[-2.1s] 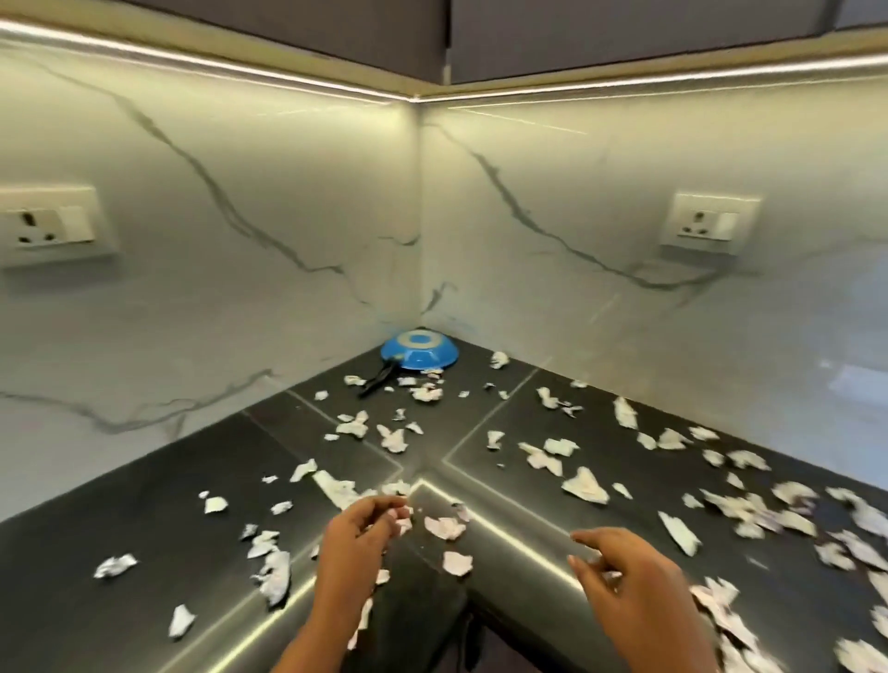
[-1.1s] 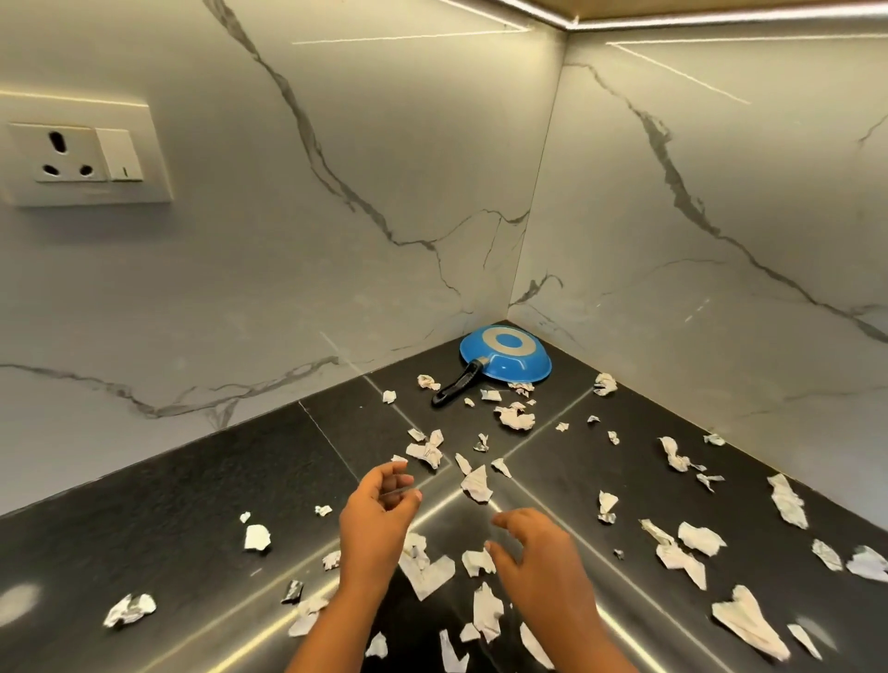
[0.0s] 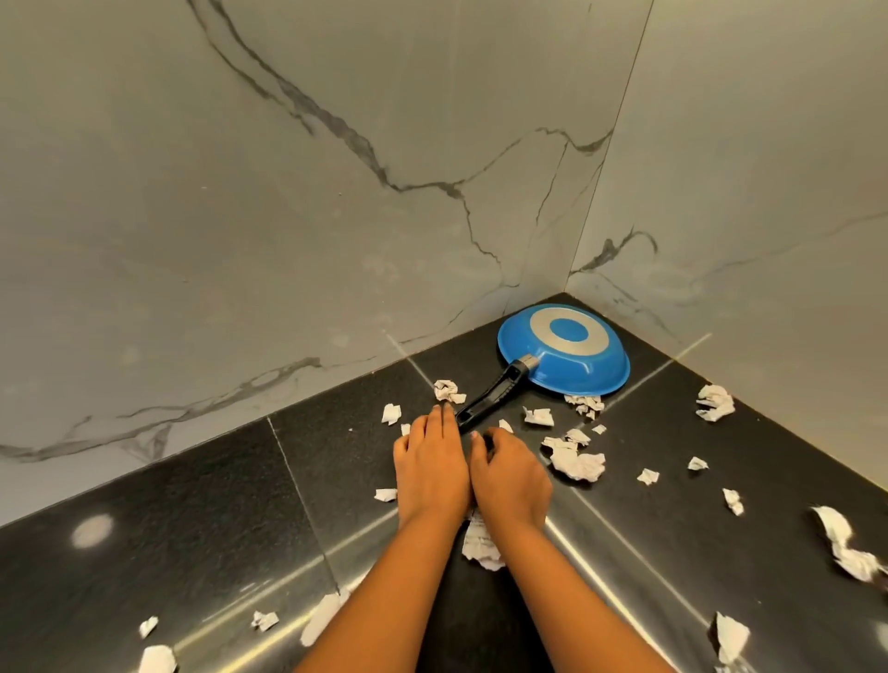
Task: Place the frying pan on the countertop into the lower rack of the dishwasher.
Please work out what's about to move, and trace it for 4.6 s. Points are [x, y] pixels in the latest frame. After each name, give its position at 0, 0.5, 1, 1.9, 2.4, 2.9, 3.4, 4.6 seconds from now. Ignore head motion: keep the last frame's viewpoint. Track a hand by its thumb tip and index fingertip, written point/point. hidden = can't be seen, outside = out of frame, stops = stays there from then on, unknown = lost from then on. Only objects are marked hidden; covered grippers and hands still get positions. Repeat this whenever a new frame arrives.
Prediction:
blue frying pan: [562, 351] [569, 353] [587, 367] outside outside hidden hidden hidden
left hand: [463, 428]/[446, 393] [500, 435]/[487, 434] [500, 474]/[476, 423] outside outside unknown
right hand: [483, 427]/[484, 438] [504, 403]/[494, 435] [561, 462]/[551, 458] unknown

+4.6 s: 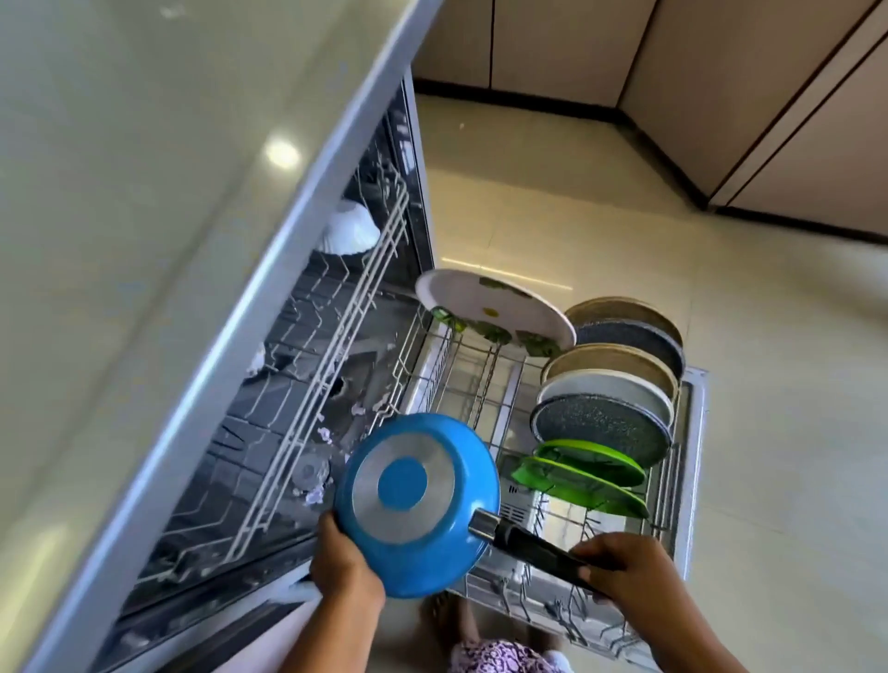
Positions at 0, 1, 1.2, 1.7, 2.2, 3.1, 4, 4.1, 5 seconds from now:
blue frying pan: [416, 502] [459, 387] [460, 389] [457, 391] [459, 390] [449, 396] [390, 384] stops
lower dishwasher wire rack: [534, 479] [534, 479] [534, 479] [534, 479] [534, 479] [519, 465] [451, 446] [416, 435] [313, 386]
left hand: [346, 500]/[359, 507] [440, 406]/[433, 399] [441, 428]/[435, 407] [436, 433]/[431, 413] [435, 438]/[426, 416] [478, 430]/[486, 429] [567, 459]/[566, 455] [548, 456]/[552, 451] [367, 392]/[363, 380]
right hand: [582, 584]/[569, 572] [446, 472]/[453, 470] [431, 467]/[439, 465] [436, 465]/[438, 466] [442, 471]/[444, 459] [662, 501]/[658, 493] [590, 458]/[582, 450] [563, 446]/[554, 440] [372, 414]/[375, 381]

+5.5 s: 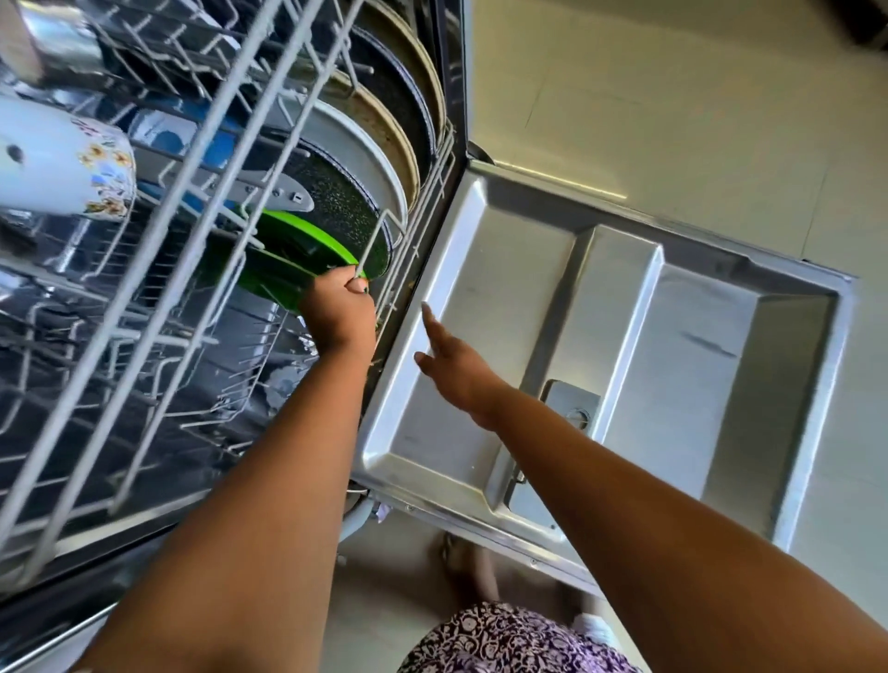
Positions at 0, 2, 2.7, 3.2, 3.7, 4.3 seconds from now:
lower dishwasher wire rack: [271, 264] [341, 320] [341, 320] hidden hidden hidden

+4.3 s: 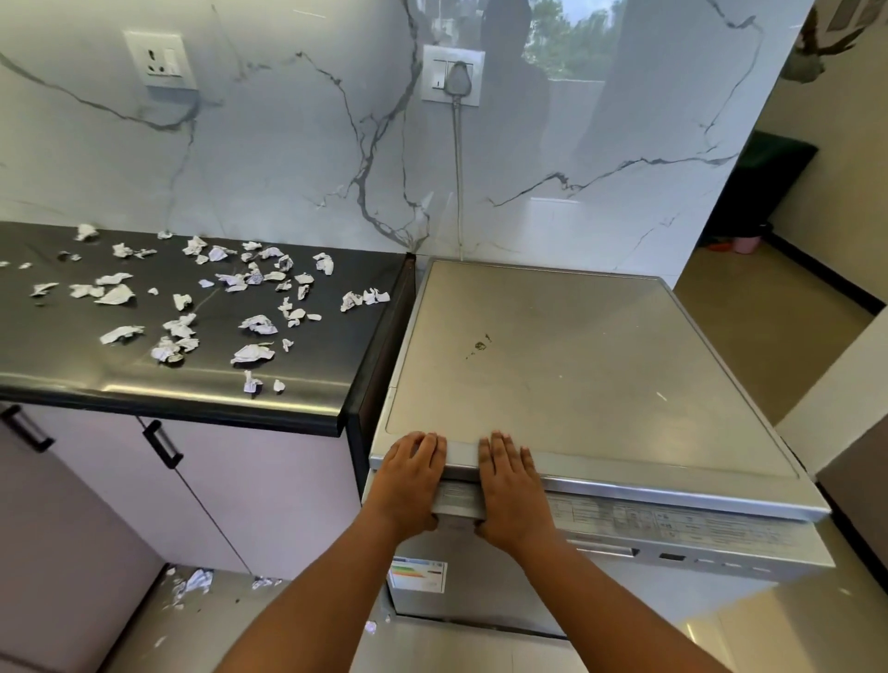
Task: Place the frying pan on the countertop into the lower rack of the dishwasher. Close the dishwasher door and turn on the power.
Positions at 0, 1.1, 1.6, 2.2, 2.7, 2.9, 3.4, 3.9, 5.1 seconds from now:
left hand: [439, 557]/[437, 459] [421, 520]/[435, 453] [433, 493]/[444, 430] [442, 365]/[436, 360] [423, 138]/[416, 101] [429, 110]/[423, 61] [434, 127]/[435, 69] [434, 143]/[436, 83] [438, 371]/[444, 360]
right hand: [471, 571]/[491, 470] [476, 508]/[489, 449] [456, 460]/[486, 469] [439, 363]/[462, 374] [447, 173]/[452, 186] [444, 159]/[450, 168] [440, 170]/[448, 164] [454, 145]/[459, 152] [461, 377]/[476, 389]

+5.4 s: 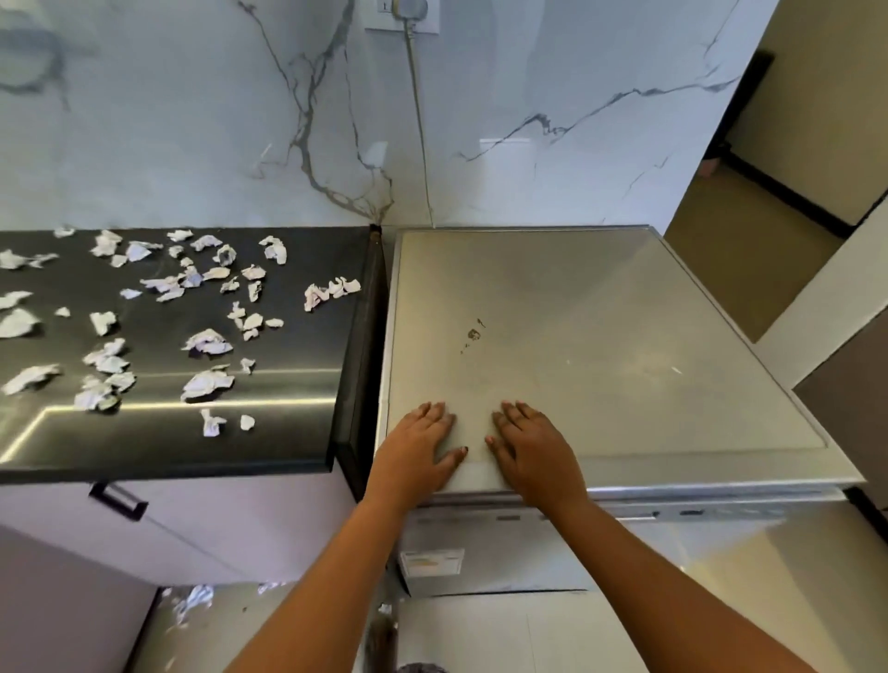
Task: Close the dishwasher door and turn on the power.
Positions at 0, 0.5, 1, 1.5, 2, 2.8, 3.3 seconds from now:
left hand: [466, 445]/[450, 407] [428, 535]/[425, 443] [427, 536]/[424, 454] [426, 525]/[423, 455] [498, 489]/[485, 446] [465, 447]/[503, 470] [463, 452]/[503, 474]
right hand: [492, 440]/[501, 428] [486, 467]/[495, 436] [491, 459]/[495, 442] [490, 458]/[493, 437] [525, 446]/[499, 467] [528, 458]/[499, 478] [525, 457]/[510, 483]

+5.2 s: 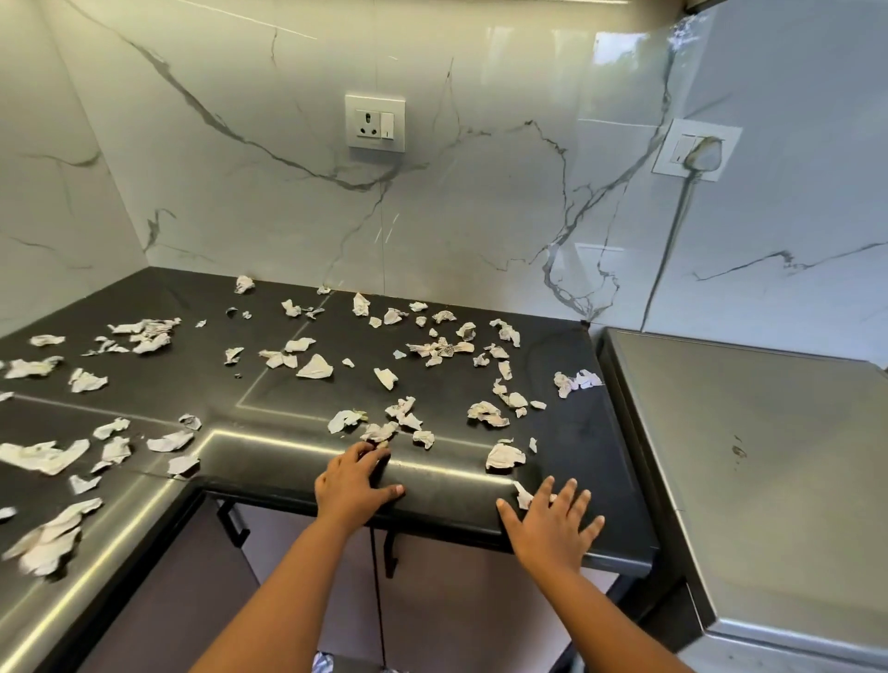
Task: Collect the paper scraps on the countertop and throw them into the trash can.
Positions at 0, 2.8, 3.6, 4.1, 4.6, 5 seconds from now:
bunch of white paper scraps: [458, 389] [411, 424] [408, 421] [403, 401] [393, 406] [395, 405]
white paper scrap: [346, 419] [317, 388] [320, 391] [322, 384] stops
left hand: [404, 485]/[388, 448] [322, 378]/[306, 392] [324, 383]/[309, 395] [327, 372]/[313, 386] stops
right hand: [502, 495]/[553, 474] [446, 377]/[440, 368] [478, 336]/[494, 324] [437, 322]/[455, 313] [402, 345]/[393, 342] [433, 373]/[428, 362]

